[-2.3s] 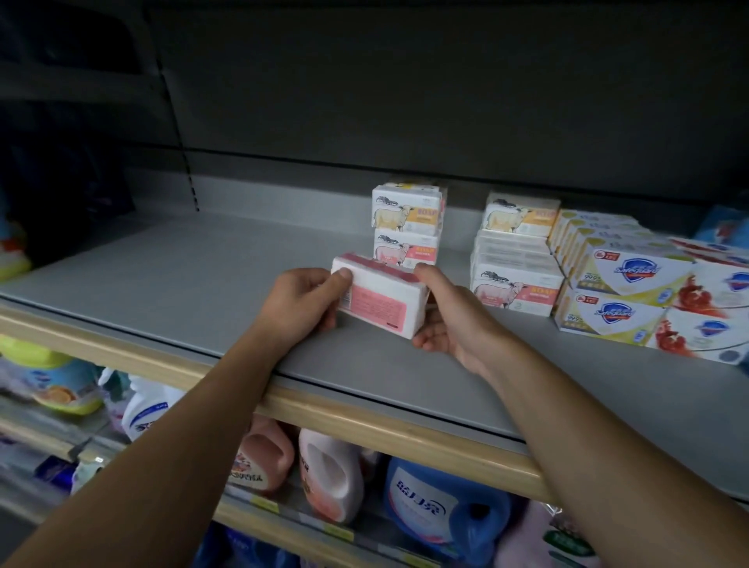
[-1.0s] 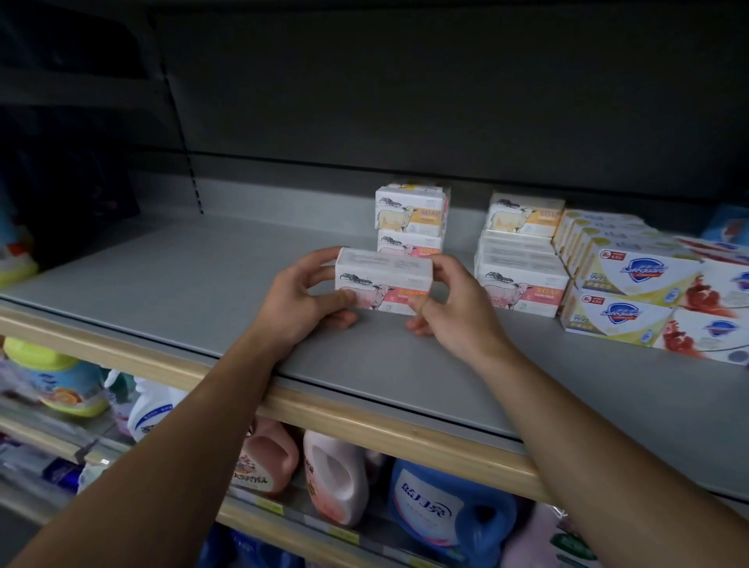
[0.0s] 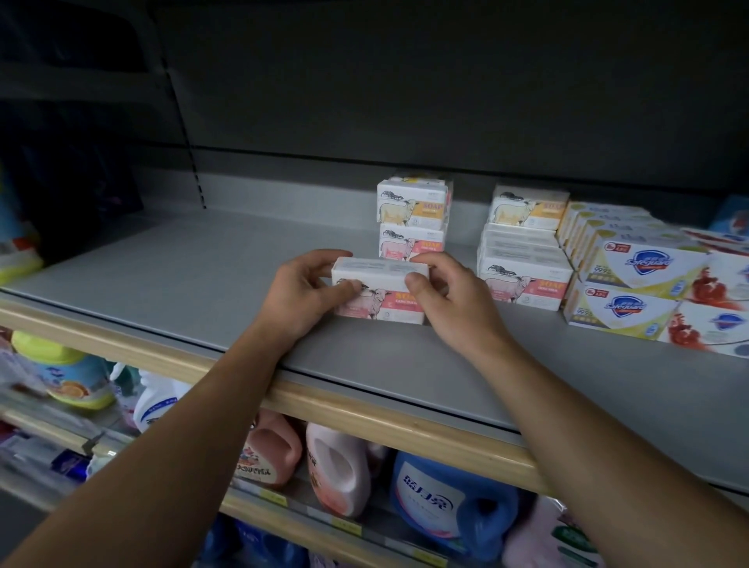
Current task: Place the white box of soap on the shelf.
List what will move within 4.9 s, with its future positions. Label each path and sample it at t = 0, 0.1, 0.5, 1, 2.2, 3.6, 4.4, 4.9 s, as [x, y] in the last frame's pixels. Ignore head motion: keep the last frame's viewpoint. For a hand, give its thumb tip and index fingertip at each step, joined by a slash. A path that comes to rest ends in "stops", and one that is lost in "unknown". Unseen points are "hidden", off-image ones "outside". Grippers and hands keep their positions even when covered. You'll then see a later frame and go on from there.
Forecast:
white and pink soap box: [380, 290] [382, 299] [383, 301] [419, 293] [544, 212] [534, 212] stops
white and yellow soap box: [412, 205] [412, 205] [412, 205] [412, 205] [412, 205] [411, 204] [422, 227] [414, 282]
left hand: [357, 286]/[351, 259] [360, 294]/[355, 266] [372, 296]/[363, 261] [418, 303]/[409, 266] [539, 212]/[539, 195] [403, 296]/[383, 303] [394, 260]/[364, 221] [397, 262]/[394, 270]
right hand: [408, 274]/[408, 261] [410, 278]/[409, 269] [427, 259]/[432, 246] [592, 245]/[613, 223] [598, 249]/[611, 236] [432, 218]/[444, 187] [444, 229]/[463, 194] [433, 318]/[449, 261]

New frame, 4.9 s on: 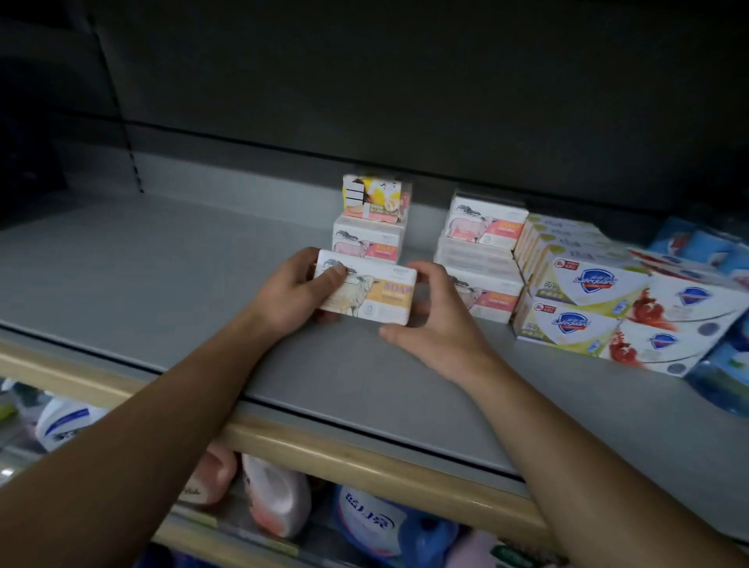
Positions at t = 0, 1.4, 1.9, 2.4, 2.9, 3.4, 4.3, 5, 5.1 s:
white and yellow soap box: [364, 288] [384, 278] [386, 278] [372, 281] [377, 301] [385, 308] [452, 239] [494, 229] [494, 229]
left hand: [344, 267]/[341, 275] [332, 247]/[352, 281] [345, 284]/[351, 239] [346, 281]/[348, 267] [350, 297]/[351, 269] [377, 317]/[376, 273] [455, 249]/[445, 210] [495, 230]/[497, 199] [496, 229]/[497, 198]
right hand: [379, 329]/[399, 269] [409, 282]/[405, 285] [405, 299]/[409, 282] [400, 310]/[399, 267] [406, 295]/[409, 280] [425, 271]/[432, 249] [549, 269]/[568, 256] [546, 261]/[562, 251] [547, 261]/[562, 251]

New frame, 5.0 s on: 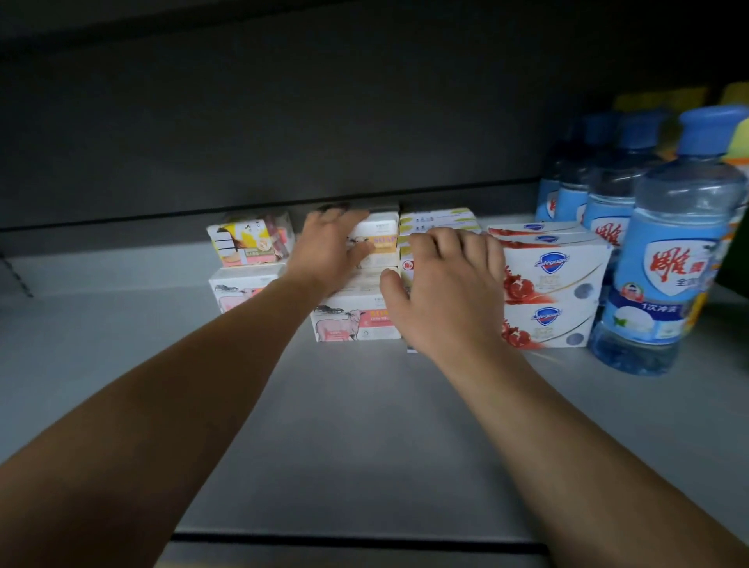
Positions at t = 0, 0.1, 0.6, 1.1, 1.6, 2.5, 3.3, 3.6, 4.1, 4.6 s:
white and pink soap box: [243, 288] [243, 288] [243, 288] [243, 288] [242, 292] [185, 346] [199, 355] [185, 344] [201, 348] [171, 356]
left hand: [369, 241]/[363, 209] [368, 240]/[363, 207] [281, 316]/[272, 288] [203, 377]/[198, 375] [190, 367]/[175, 392] [172, 352]/[175, 345] [150, 332]/[155, 382] [130, 322]/[160, 349] [169, 362]/[165, 317] [147, 349]/[148, 341]
right hand: [395, 266]/[420, 248] [395, 266]/[420, 248] [391, 278]/[419, 247] [265, 307]/[267, 264] [248, 300]/[264, 262] [205, 378]/[200, 289] [223, 320]/[211, 377] [197, 341]/[210, 344] [230, 376]/[244, 310] [225, 380]/[200, 332]

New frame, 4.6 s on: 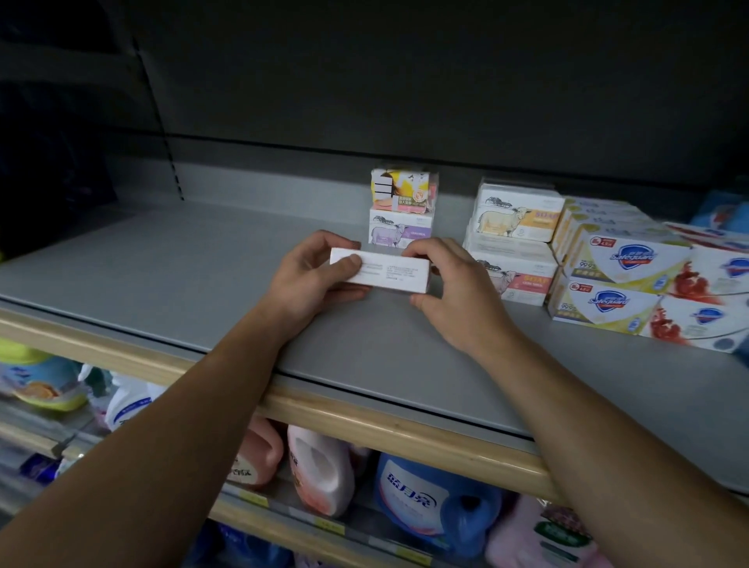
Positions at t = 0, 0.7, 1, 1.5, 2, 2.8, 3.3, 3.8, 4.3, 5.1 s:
white and pink soap box: [379, 271] [386, 294] [395, 295] [459, 252] [528, 218] stops
crumpled yellow and pink soap pack: [400, 191] [400, 191] [400, 191] [400, 191] [400, 191] [400, 191] [400, 191] [396, 191] [392, 209] [398, 267]
left hand: [359, 261]/[356, 255] [387, 293]/[376, 260] [396, 301]/[388, 261] [454, 257]/[446, 217] [532, 215]/[533, 185] [494, 226]/[485, 204] [378, 291]/[367, 289] [367, 289]/[363, 287] [365, 269]/[344, 235] [379, 277]/[376, 246]
right hand: [410, 302]/[403, 257] [414, 275]/[419, 244] [538, 218]/[555, 195] [590, 254]/[610, 233] [591, 248]/[607, 229] [585, 248]/[605, 227] [459, 225]/[468, 193] [399, 191]/[416, 171] [403, 207]/[410, 182] [419, 285]/[413, 245]

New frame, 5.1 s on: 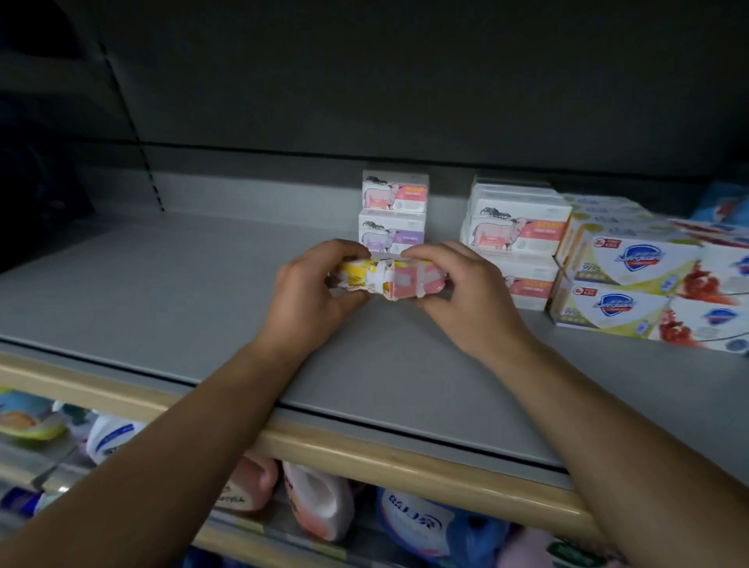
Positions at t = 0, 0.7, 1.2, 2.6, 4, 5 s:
crumpled yellow and pink soap pack: [390, 278] [390, 284] [390, 265] outside outside outside
left hand: [370, 290]/[365, 256] [371, 275]/[364, 243] [369, 268]/[373, 268] outside outside outside
right hand: [413, 296]/[405, 254] [409, 272]/[410, 266] [409, 280]/[404, 256] outside outside outside

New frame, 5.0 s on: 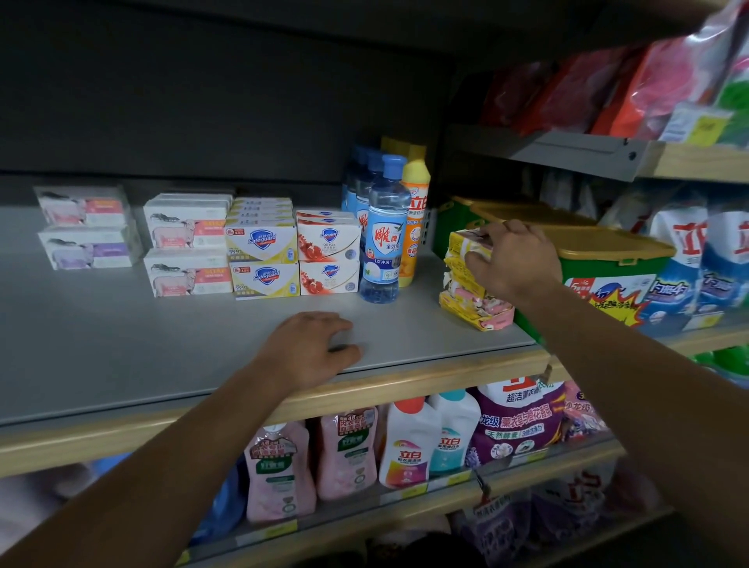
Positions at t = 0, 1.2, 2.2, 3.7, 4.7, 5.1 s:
white and purple soap box: [87, 248] [87, 248] [101, 250] [124, 266] [127, 244] [126, 255]
left hand: [359, 348]/[351, 321] [43, 307]/[33, 284] [103, 262]/[91, 233] [80, 235]/[111, 263] [81, 248]/[89, 211] [82, 252]/[93, 231]
right hand: [474, 251]/[486, 231] [219, 251]/[238, 221] [224, 246]/[244, 220] [163, 236]/[146, 279] [159, 263]/[158, 225] [150, 267]/[148, 231]

